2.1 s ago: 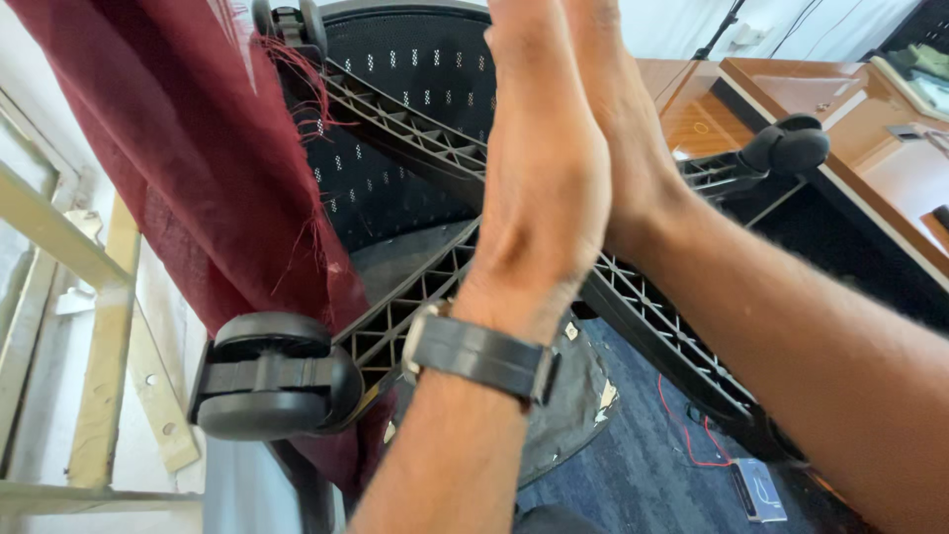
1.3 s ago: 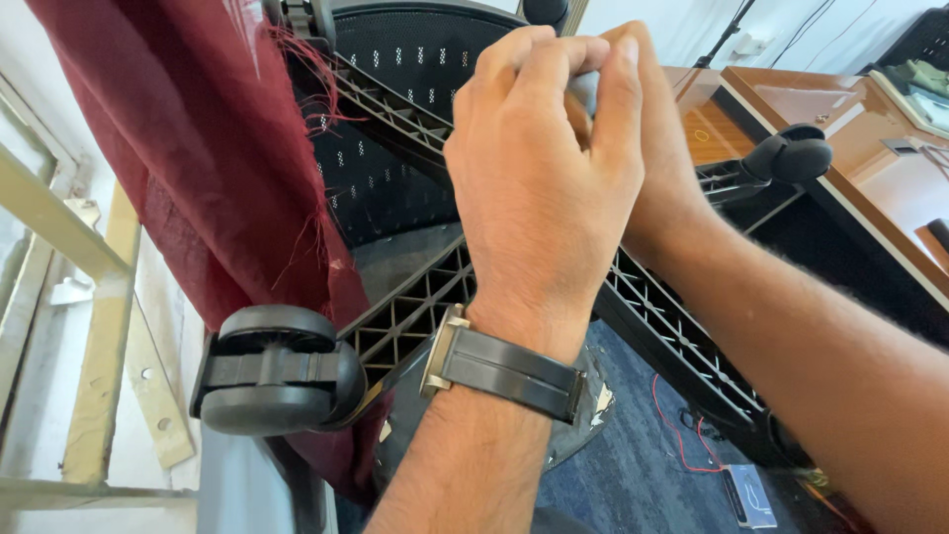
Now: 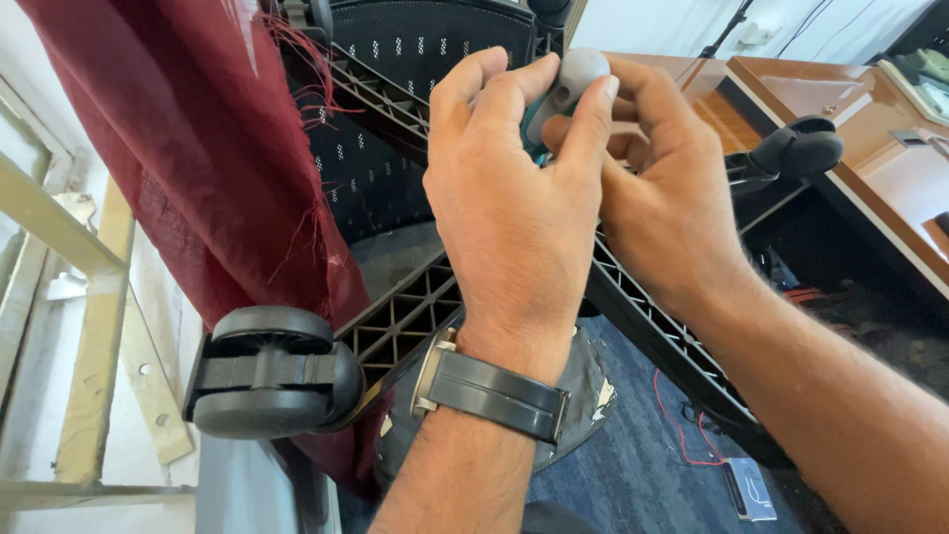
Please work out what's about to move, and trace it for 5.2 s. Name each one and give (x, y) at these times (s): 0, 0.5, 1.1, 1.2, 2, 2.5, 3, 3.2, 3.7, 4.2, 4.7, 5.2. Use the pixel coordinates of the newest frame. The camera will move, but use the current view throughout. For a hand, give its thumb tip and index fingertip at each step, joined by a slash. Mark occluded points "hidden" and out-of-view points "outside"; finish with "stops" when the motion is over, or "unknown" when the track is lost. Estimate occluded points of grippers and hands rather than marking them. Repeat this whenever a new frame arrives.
teal and grey screwdriver: (560, 98) (566, 100) (568, 95) (560, 99) (569, 101) (576, 109) (586, 109) (588, 113) (605, 94) (573, 103) (620, 94) (578, 125)
black five-legged chair base with casters: (537, 190) (537, 190) (537, 190) (537, 190) (537, 190) (537, 190) (537, 190) (537, 190) (564, 188) (572, 202) (563, 220) (550, 213)
left hand: (602, 85)/(548, 68) (608, 86)/(557, 65) (604, 92)/(547, 73) (599, 88)/(545, 72) (603, 100)/(558, 57) (622, 120)/(563, 64) (627, 104)/(572, 78) (625, 96)/(562, 81) (673, 133)/(583, 91) (643, 69)/(573, 70) (618, 43)/(612, 94) (651, 63)/(586, 84)
right hand: (563, 143)/(583, 75) (554, 141)/(575, 73) (545, 132)/(590, 96) (547, 146)/(590, 81) (592, 146)/(585, 75) (609, 152)/(569, 109) (588, 153)/(570, 108) (592, 158)/(584, 85) (584, 158)/(611, 96) (583, 102)/(559, 71) (586, 100)/(589, 72) (597, 136)/(628, 58)

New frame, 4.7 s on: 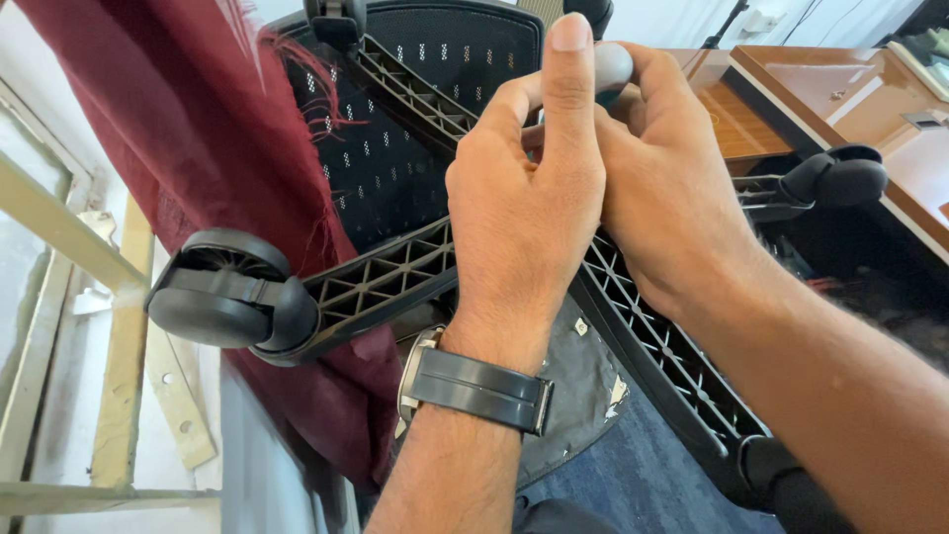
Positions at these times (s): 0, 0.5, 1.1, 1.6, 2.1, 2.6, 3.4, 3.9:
teal and grey screwdriver: (599, 80) (559, 112) (568, 118) (570, 116) (576, 111) (571, 115) (568, 117) (568, 99)
left hand: (581, 25)/(593, 81) (614, 43)/(567, 72) (609, 68)/(590, 81) (614, 75)/(594, 89) (617, 73)/(591, 90) (618, 73)/(588, 87) (607, 77)/(580, 84) (602, 84)/(561, 59)
right hand: (565, 87)/(572, 61) (578, 123)/(611, 46) (594, 106)/(604, 65) (619, 108)/(620, 57) (615, 102)/(613, 63) (609, 102)/(620, 60) (610, 102)/(612, 68) (599, 123)/(607, 56)

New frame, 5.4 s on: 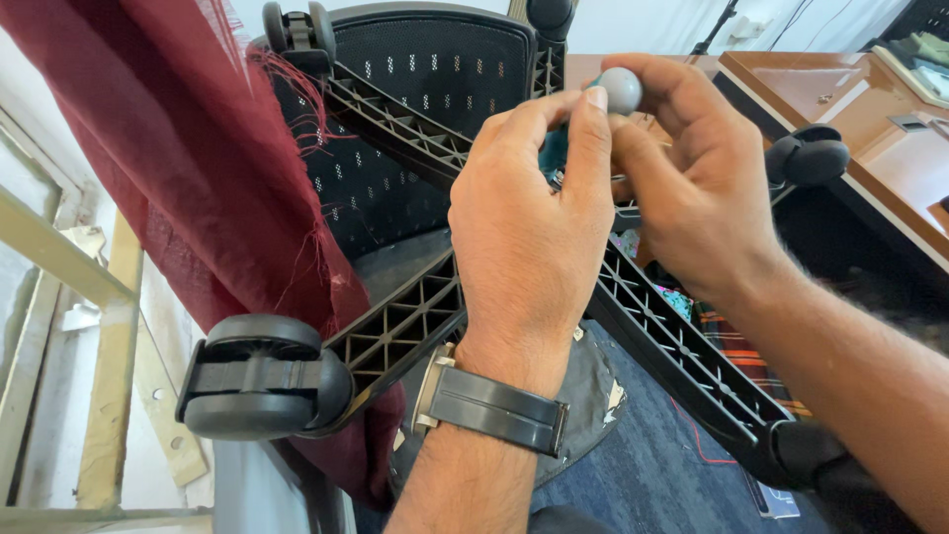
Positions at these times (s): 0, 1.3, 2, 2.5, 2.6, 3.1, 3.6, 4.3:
left hand: (597, 100)/(586, 100) (598, 99)/(585, 111) (607, 100)/(591, 108) (608, 99)/(591, 103) (608, 101)/(591, 104) (612, 97)/(591, 105) (615, 108)/(589, 96) (611, 96)/(584, 90)
right hand: (611, 118)/(610, 69) (624, 130)/(617, 78) (632, 127)/(627, 86) (606, 109)/(619, 79) (617, 113)/(626, 69) (608, 109)/(611, 67) (607, 115)/(623, 85) (599, 124)/(596, 77)

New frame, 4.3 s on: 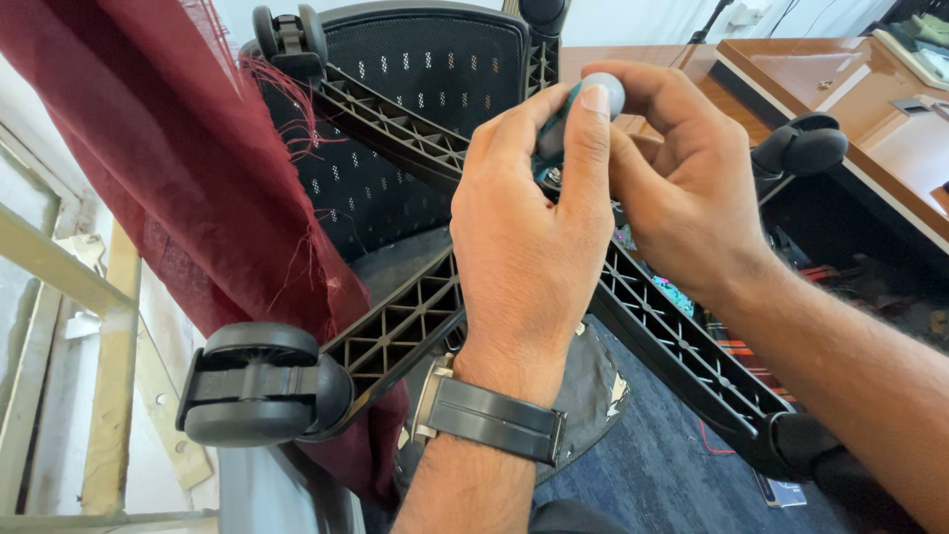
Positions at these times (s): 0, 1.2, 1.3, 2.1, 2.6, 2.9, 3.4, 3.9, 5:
teal and grey screwdriver: (569, 122) (582, 116) (576, 119) (566, 115) (556, 123) stops
left hand: (602, 97)/(576, 90) (615, 107)/(572, 96) (609, 111)/(572, 95) (599, 112)/(560, 91) (580, 112)/(544, 89) (572, 105)/(549, 101) (578, 105)/(565, 97) (581, 105)/(554, 105) (573, 111)/(559, 107)
right hand: (592, 124)/(588, 75) (587, 130)/(606, 76) (598, 126)/(593, 73) (594, 130)/(602, 82) (583, 136)/(596, 96) (581, 143)/(584, 83) (581, 131)/(585, 67) (586, 125)/(604, 94) (579, 131)/(569, 73)

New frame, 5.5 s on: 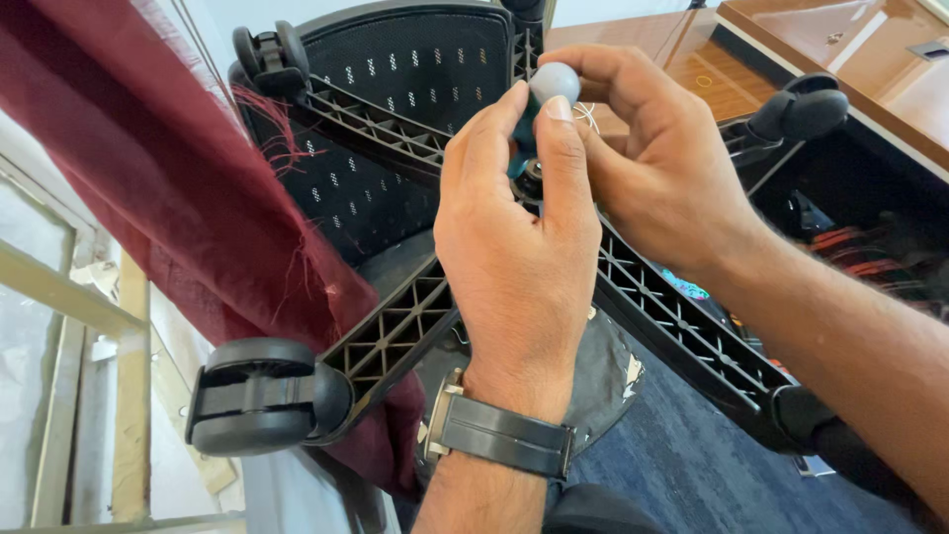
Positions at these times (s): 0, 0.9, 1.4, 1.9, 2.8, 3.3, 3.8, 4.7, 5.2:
right hand: (556, 122)/(549, 66) (560, 115)/(560, 77) (564, 113)/(580, 78) (547, 125)/(574, 75) (551, 123)/(537, 62) (558, 131)/(555, 73) (541, 132)/(541, 70) (563, 121)/(574, 73) (566, 121)/(570, 89)

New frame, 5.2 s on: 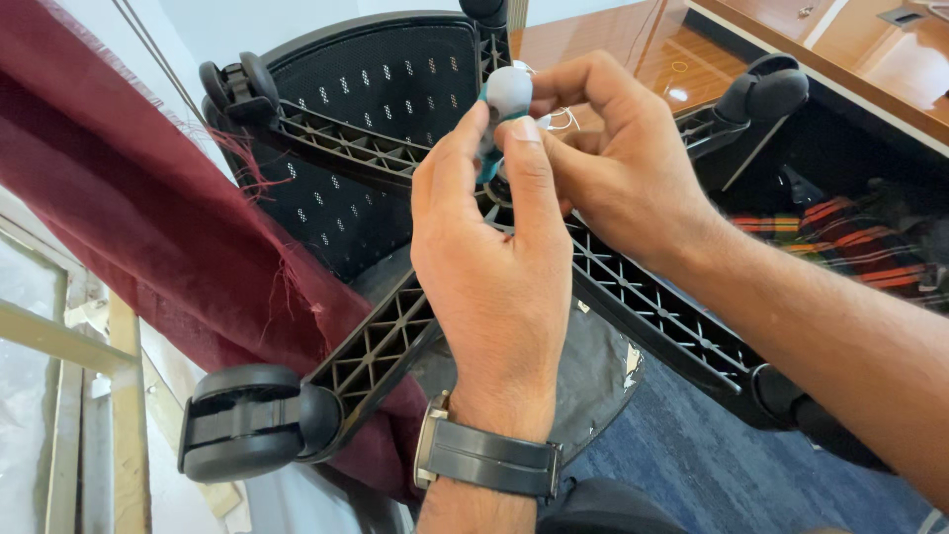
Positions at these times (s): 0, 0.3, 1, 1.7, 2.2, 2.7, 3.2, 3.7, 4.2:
left hand: (522, 136)/(485, 111) (533, 135)/(491, 114) (524, 135)/(469, 109) (538, 133)/(492, 113) (539, 132)/(504, 118) (536, 133)/(485, 115) (539, 134)/(455, 99) (538, 136)/(481, 111) (536, 139)/(475, 117)
right hand: (523, 132)/(526, 100) (509, 146)/(508, 75) (511, 129)/(526, 85) (513, 134)/(533, 79) (524, 121)/(536, 69) (507, 137)/(529, 97) (490, 155)/(498, 86) (482, 135)/(492, 67) (493, 143)/(511, 84)

